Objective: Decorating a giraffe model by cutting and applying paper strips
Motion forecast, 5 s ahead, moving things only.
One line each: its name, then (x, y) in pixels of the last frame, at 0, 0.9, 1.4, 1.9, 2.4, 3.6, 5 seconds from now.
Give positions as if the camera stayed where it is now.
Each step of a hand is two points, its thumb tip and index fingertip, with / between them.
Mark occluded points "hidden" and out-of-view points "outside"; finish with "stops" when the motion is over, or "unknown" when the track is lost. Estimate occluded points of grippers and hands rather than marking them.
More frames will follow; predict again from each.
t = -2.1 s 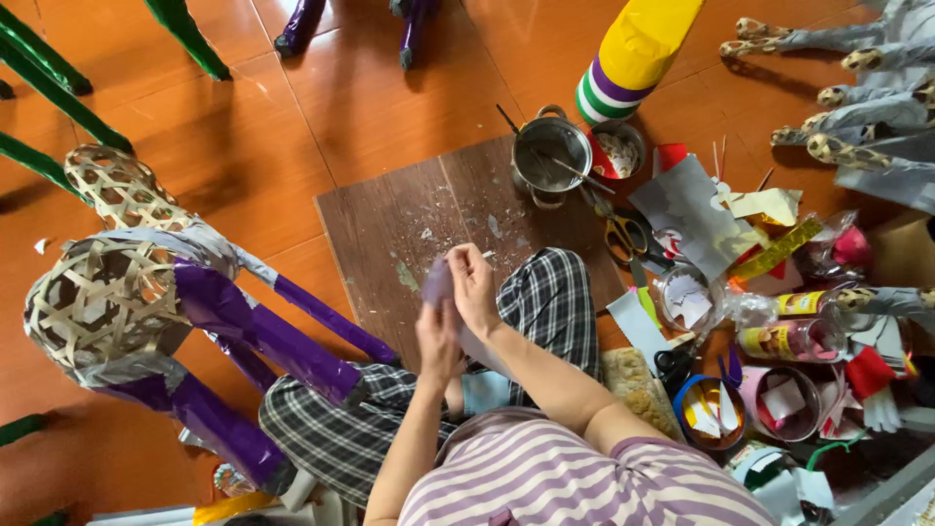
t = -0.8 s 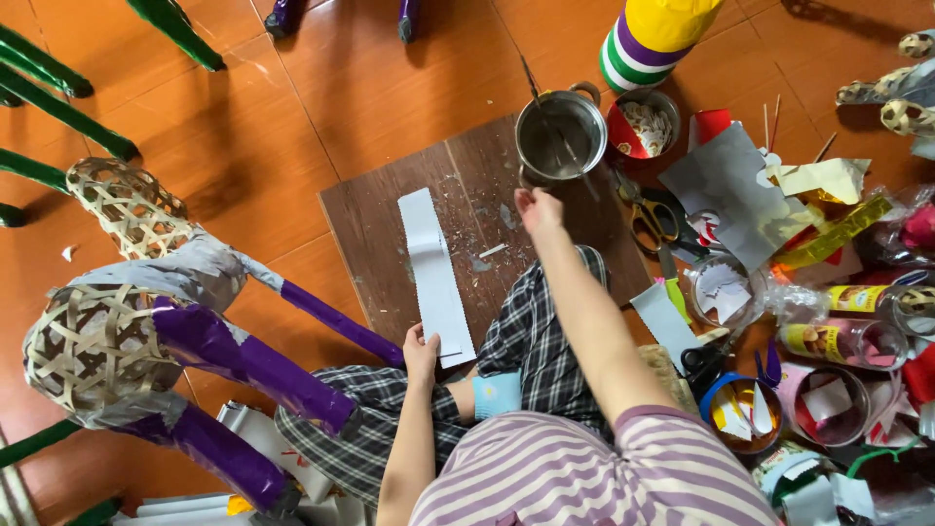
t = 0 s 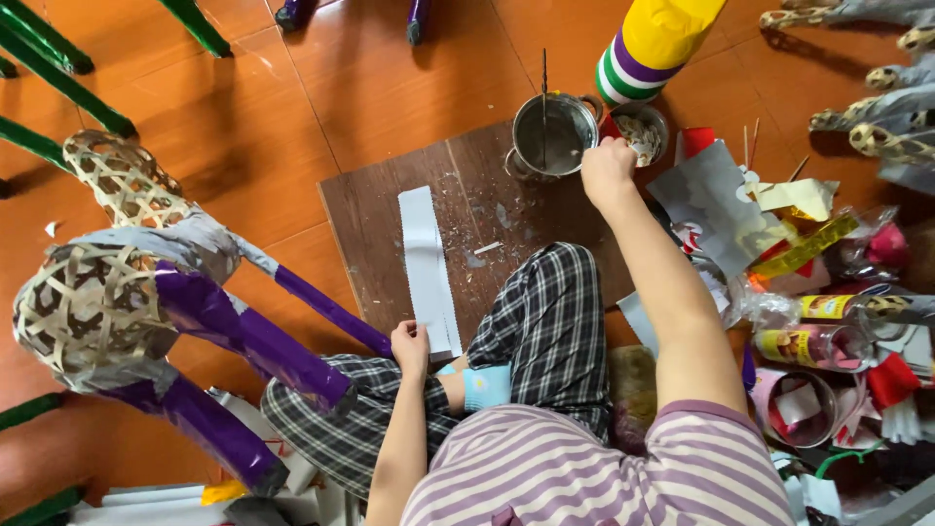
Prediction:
purple paper strip with white back: (428, 270) (419, 272) (409, 274) (410, 270) (399, 271) (432, 302) (332, 348)
purple paper strip with white back: hidden hidden (384, 227) (396, 235) (408, 314) stops
thin glue brush: (592, 131) (484, 261) (367, 244) (432, 351) (441, 347) (412, 258) (545, 218)
left hand: (422, 325)/(419, 321) (429, 318)/(424, 322) (438, 335)/(431, 327) (428, 318)/(430, 314) (415, 317)/(419, 310) (444, 353)/(448, 348) (363, 371)/(331, 349)
right hand: (595, 162)/(599, 162) (499, 238)/(491, 238) (425, 261)/(408, 245) (489, 373)/(472, 358) (491, 382)/(479, 363) (440, 283)/(429, 273) (392, 376)/(392, 346)

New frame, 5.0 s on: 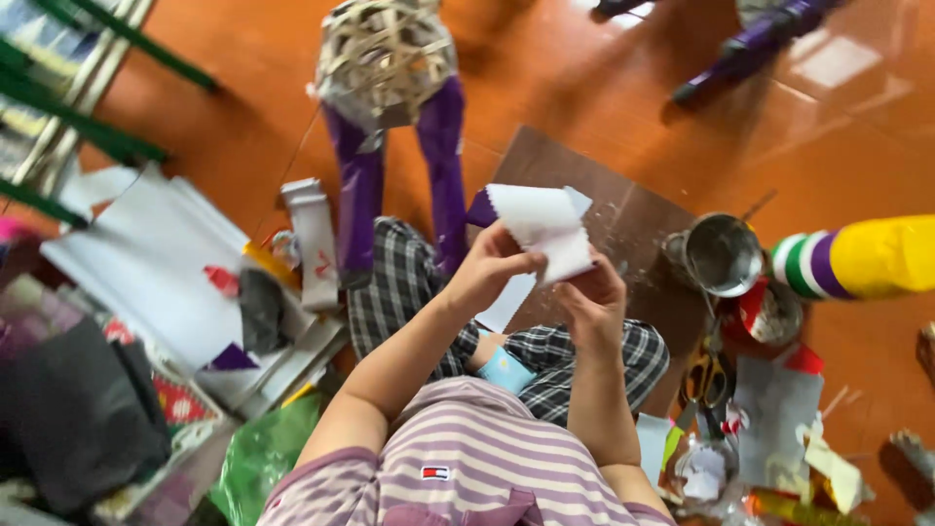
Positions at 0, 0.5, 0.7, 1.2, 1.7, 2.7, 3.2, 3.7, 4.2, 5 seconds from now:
woven bamboo giraffe model with purple legs: (392, 110) (392, 110) (392, 110) (392, 110) (392, 110) (410, 95) (416, 75) (427, 90) (427, 94) (432, 98)
purple paper strip with white back: (538, 226) (513, 251) (395, 272) (406, 284) (381, 144) (441, 135) (412, 96) (385, 104) (379, 105) (389, 108)
left hand: (549, 262)/(543, 226) (511, 231)/(504, 201) (354, 211)/(356, 199) (353, 289)/(350, 290) (297, 151)/(287, 155) (409, 121)/(415, 111) (393, 123)/(400, 118) (351, 95)/(351, 98) (351, 79)/(358, 85) (360, 65)/(372, 86)
right hand: (548, 286)/(571, 267) (542, 331)/(555, 311) (490, 366)/(502, 362) (439, 271)/(439, 261) (470, 131)/(475, 127) (478, 133)/(477, 137) (411, 93)/(415, 98) (435, 123)/(424, 91) (408, 121)/(411, 68) (411, 109)/(420, 56)

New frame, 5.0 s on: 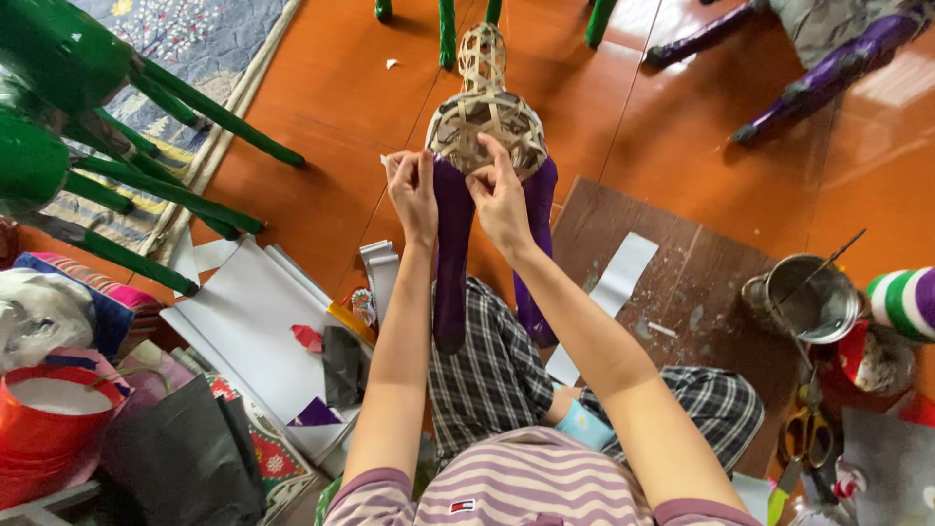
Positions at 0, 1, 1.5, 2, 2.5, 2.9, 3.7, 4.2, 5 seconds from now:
woven bamboo giraffe model with purple legs: (488, 168) (492, 184) (518, 180) stops
thin glue brush: (790, 333) (790, 333) (790, 333) (790, 333) (807, 330) (792, 315) (733, 337) (641, 268) (602, 378)
left hand: (427, 149)/(436, 164) (465, 257)/(432, 225) (434, 269)/(432, 270) (577, 356)/(576, 355) (577, 362)/(562, 337) (582, 344)/(572, 335) (584, 358)/(580, 343) (578, 373)/(578, 354) (579, 325)/(586, 323)
right hand: (470, 180)/(479, 136) (535, 297)/(574, 256) (545, 326)/(563, 278) (638, 352)/(637, 355) (812, 352)/(807, 352) (775, 356)/(789, 343) (736, 342)/(724, 335) (662, 308)/(656, 289) (616, 436)/(611, 414)

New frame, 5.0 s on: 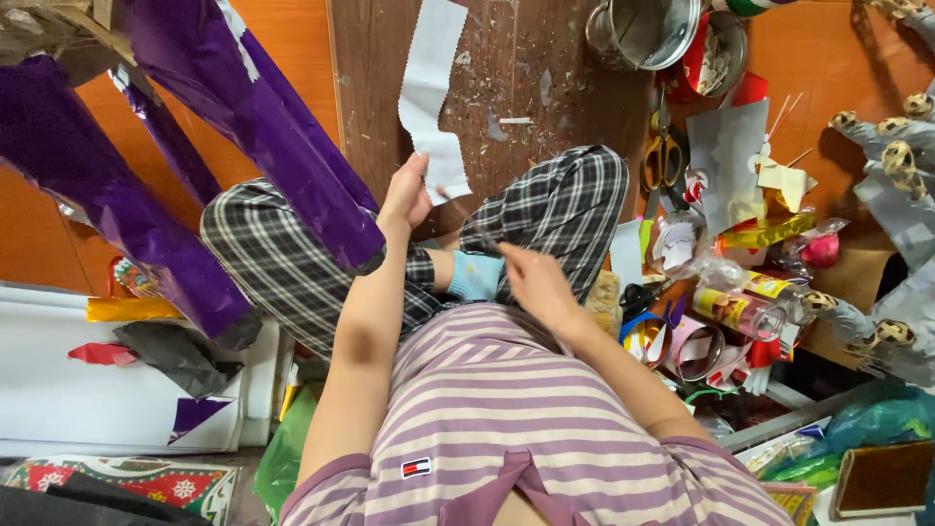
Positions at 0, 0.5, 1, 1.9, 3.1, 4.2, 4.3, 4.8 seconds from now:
woven bamboo giraffe model with purple legs: (124, 80) (124, 80) (124, 80) (124, 80) (124, 80) outside outside (199, 20)
purple paper strip with white back: (424, 102) (418, 103) (446, 139) (458, 139) (493, 138) (606, 220) (591, 234) (480, 237)
thin glue brush: (470, 222) (473, 226) (471, 85) (475, 67) (657, 69) stops
left hand: (425, 155)/(432, 146) (419, 152)/(421, 143) (442, 195)/(444, 191) (439, 191)/(439, 187) (456, 181)/(451, 150) (293, 194)/(218, 142) (310, 213)/(242, 164) (285, 216)/(373, 192)
right hand: (505, 275)/(493, 254) (511, 283)/(497, 259) (483, 142)/(475, 113) (481, 120)/(468, 95) (645, 84)/(630, 61) (533, 153)/(535, 153) (521, 158)/(521, 153) (464, 144)/(461, 139)

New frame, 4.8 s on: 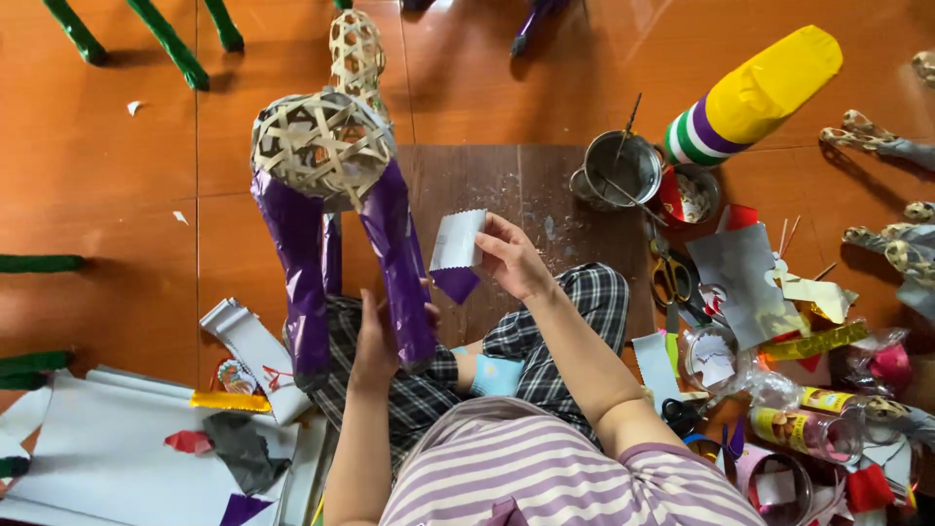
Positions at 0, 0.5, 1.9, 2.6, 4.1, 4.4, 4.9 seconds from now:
woven bamboo giraffe model with purple legs: (333, 183) (352, 184) (339, 184) (332, 178) (323, 188) stops
purple paper strip with white back: (457, 251) (440, 236) (355, 221) (326, 229) (367, 194) (366, 191) (371, 198)
left hand: (361, 290)/(420, 279) (363, 247)/(395, 239) (338, 223)/(355, 228) (333, 231)/(355, 247) (337, 194)/(338, 184) stops
right hand: (473, 235)/(471, 233) (479, 227)/(469, 207) (368, 235)/(343, 232) (345, 244)/(346, 233) (387, 165)/(394, 143) (389, 175)/(373, 157) (377, 156)/(375, 174)

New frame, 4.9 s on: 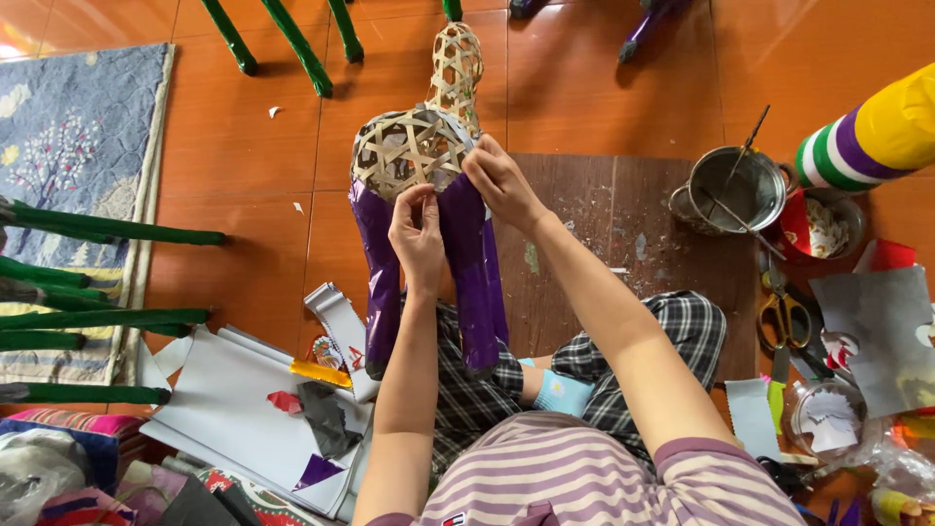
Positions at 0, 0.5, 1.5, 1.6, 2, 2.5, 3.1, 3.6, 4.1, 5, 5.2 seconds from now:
woven bamboo giraffe model with purple legs: (418, 187) (422, 192) (376, 202) (375, 202) (374, 205) (379, 209) (393, 175) stops
purple paper strip with white back: (457, 200) (431, 192) stops
left hand: (430, 195)/(432, 186) (415, 246)/(400, 214) (397, 306)/(370, 268) (397, 306)/(372, 270) (386, 276)/(340, 225) (401, 321)/(344, 274) (335, 323)/(331, 301) unknown
right hand: (467, 161)/(464, 177) (513, 199)/(494, 189) (454, 315)/(454, 284) (453, 313)/(453, 285) (449, 318)/(454, 297) (466, 318)/(463, 279) (642, 313)/(635, 299) (655, 308)/(639, 290) (573, 335)/(567, 330) (590, 338)/(593, 334) (604, 334)/(602, 326)

